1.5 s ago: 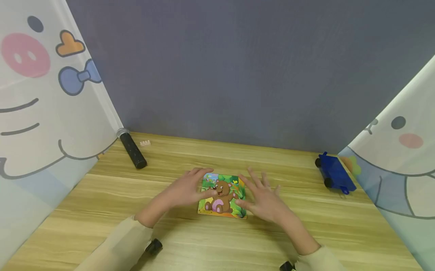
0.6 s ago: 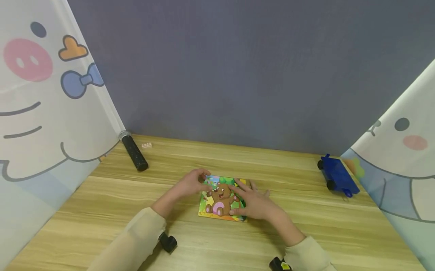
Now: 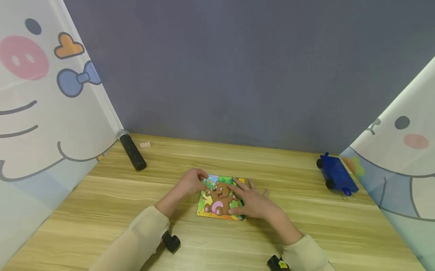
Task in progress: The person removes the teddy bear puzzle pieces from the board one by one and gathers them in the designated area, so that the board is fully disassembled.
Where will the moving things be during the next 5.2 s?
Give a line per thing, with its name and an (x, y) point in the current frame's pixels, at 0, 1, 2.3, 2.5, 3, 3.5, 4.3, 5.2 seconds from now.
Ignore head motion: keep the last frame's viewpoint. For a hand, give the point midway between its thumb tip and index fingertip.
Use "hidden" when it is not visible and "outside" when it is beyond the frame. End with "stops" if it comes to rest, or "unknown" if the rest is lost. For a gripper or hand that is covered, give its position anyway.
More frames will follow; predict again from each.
blue sky and green bush corner puzzle piece: (211, 182) (211, 182) (212, 182) (212, 181) (212, 179) (205, 178) (183, 176) (163, 175)
left hand: (207, 187) (206, 187) (206, 185) (208, 183) (207, 179) (199, 176) (177, 174) (155, 173)

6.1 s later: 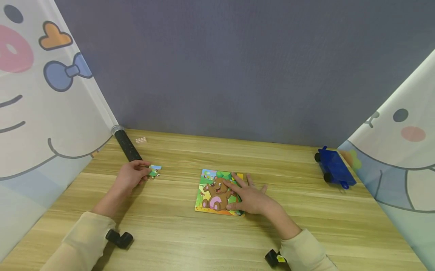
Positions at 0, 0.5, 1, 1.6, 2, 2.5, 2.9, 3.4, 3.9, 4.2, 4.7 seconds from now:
left hand: (145, 169) (151, 166) (178, 170) (197, 174) (209, 178) (215, 182) (216, 185) (216, 185) (215, 183) (216, 180) (216, 176)

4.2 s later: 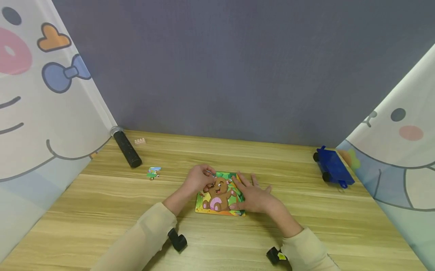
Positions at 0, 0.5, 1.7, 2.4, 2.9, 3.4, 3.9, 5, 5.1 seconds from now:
puzzle piece with bear's forehead and green leaves: (222, 178) (221, 176) (202, 173) (186, 173) (177, 171) (173, 172) (172, 172) hidden hidden
left hand: (215, 181) (215, 176) (193, 172) (176, 171) (167, 169) (164, 169) (162, 168) (189, 171) (191, 172)

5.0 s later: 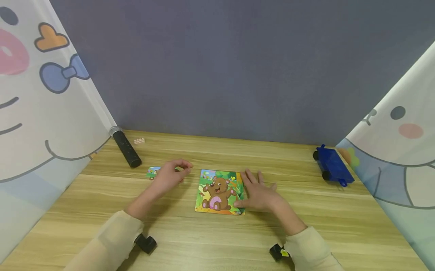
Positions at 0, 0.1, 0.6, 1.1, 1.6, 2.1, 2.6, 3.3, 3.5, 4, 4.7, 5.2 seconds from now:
green and yellow foliage corner puzzle piece: (235, 179) (235, 179) (235, 179) (235, 179) (235, 179) (235, 179) (234, 179) (234, 178) (234, 178) (233, 177) (224, 173) (212, 170)
left hand: (188, 171) (191, 172) (209, 177) (220, 181) (227, 183) (228, 183) (228, 182) (229, 181) (230, 180) (229, 179) (219, 172) (206, 170)

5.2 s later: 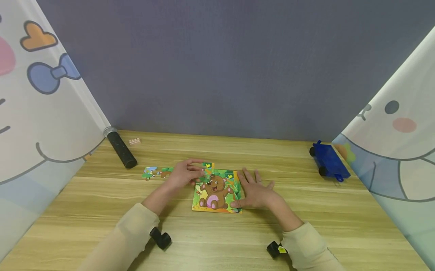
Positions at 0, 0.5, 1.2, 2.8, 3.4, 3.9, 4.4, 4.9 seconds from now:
green and yellow foliage corner puzzle piece: (209, 169) (199, 169) (188, 170) stops
left hand: (202, 169) (191, 170) (180, 170) (177, 174) (176, 172) (176, 172) (185, 173) (196, 181)

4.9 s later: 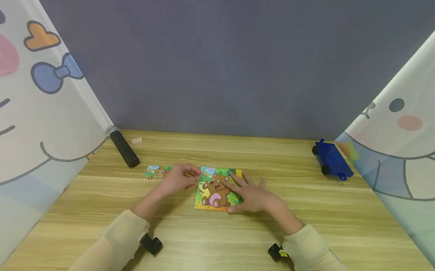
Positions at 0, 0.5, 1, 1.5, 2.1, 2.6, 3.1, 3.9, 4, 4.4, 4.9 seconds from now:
puzzle piece with bear's paw and yellow patch: (207, 187) (207, 187) (207, 187) (208, 186) (210, 185) (209, 183) (207, 182) (203, 182) (201, 182) (191, 181) (177, 181)
left hand: (199, 180) (203, 184) (204, 187) (204, 188) (204, 184) (203, 182) (199, 180) (195, 179) (194, 179) (183, 179) (169, 179)

